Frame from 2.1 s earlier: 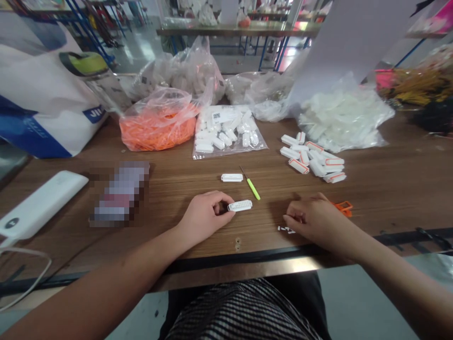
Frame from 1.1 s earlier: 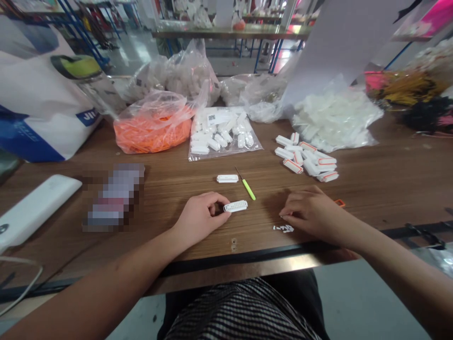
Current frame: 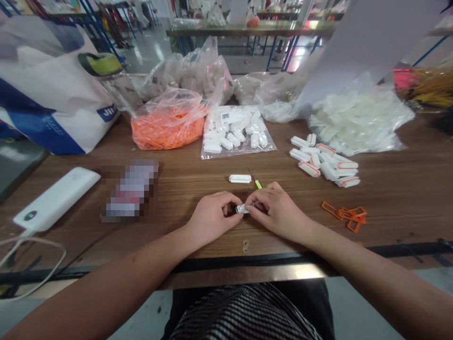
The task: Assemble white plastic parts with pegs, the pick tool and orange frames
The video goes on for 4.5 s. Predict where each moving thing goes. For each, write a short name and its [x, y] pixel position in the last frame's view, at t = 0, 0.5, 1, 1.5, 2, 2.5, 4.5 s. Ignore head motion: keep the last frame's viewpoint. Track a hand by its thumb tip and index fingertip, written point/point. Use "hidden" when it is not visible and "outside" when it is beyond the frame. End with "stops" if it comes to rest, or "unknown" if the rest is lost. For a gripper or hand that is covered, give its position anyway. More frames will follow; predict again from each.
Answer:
tiny white peg: hidden hidden hidden [288, 231] [287, 222] hidden hidden
right hand: [246, 205]/[249, 209] [247, 206]/[248, 211] [251, 213]/[246, 214] [290, 225]/[294, 235] [290, 218]/[295, 227] [288, 219]/[293, 228] [299, 228]/[309, 239]

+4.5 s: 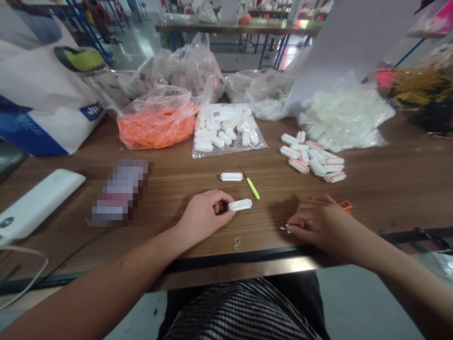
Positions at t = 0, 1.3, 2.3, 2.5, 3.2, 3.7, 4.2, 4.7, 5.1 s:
tiny white peg: [287, 227] [263, 202] hidden hidden hidden hidden hidden hidden hidden
right hand: [289, 224]/[299, 234] [266, 202]/[268, 210] [254, 208]/[246, 207] [277, 211]/[280, 219] [279, 221]/[285, 227] [243, 202]/[247, 207] [248, 203]/[243, 206] [254, 207]/[246, 209] unknown

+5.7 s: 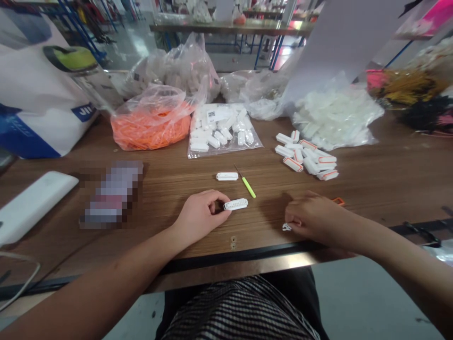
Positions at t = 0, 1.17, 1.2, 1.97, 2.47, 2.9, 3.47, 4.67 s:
tiny white peg: hidden [286, 214] [286, 214] [240, 203] hidden hidden hidden hidden

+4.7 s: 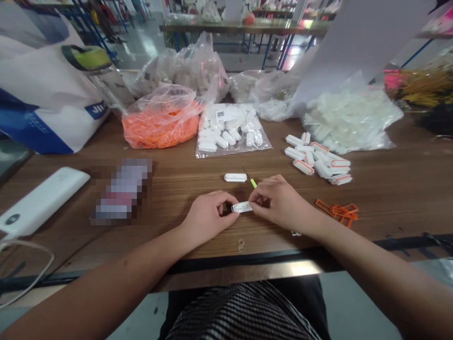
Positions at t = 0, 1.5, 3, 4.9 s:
right hand: [252, 203]/[254, 208] [278, 213]/[279, 220] unknown

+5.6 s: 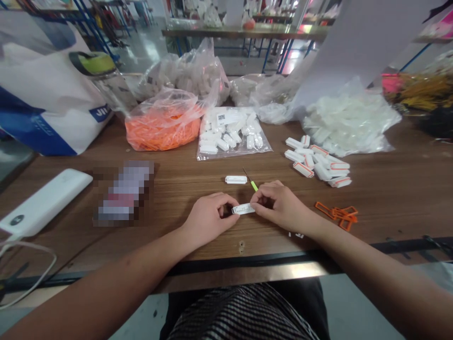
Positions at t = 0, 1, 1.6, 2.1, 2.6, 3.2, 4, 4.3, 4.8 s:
right hand: [253, 204]/[255, 209] [282, 216]/[281, 224] [289, 227]/[298, 240] [291, 224]/[288, 228] [291, 226]/[295, 234] [253, 203]/[256, 208] [255, 203]/[257, 208] [255, 205]/[255, 212] [257, 211]/[253, 214]

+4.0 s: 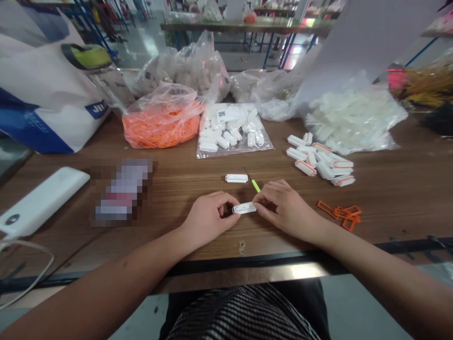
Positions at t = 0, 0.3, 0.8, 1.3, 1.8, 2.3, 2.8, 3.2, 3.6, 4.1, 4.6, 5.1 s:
tiny white peg: hidden hidden hidden hidden hidden hidden hidden [308, 231] [293, 221] [275, 209] hidden hidden
right hand: [256, 202]/[258, 207] [256, 204]/[256, 211] [258, 210]/[254, 213] [306, 224]/[318, 238] [302, 231]/[312, 246] [306, 219]/[306, 229] [305, 230]/[313, 244] [309, 229]/[314, 241] [309, 231]/[312, 240] [278, 206]/[282, 214] [252, 202]/[255, 208] [259, 207]/[251, 208]

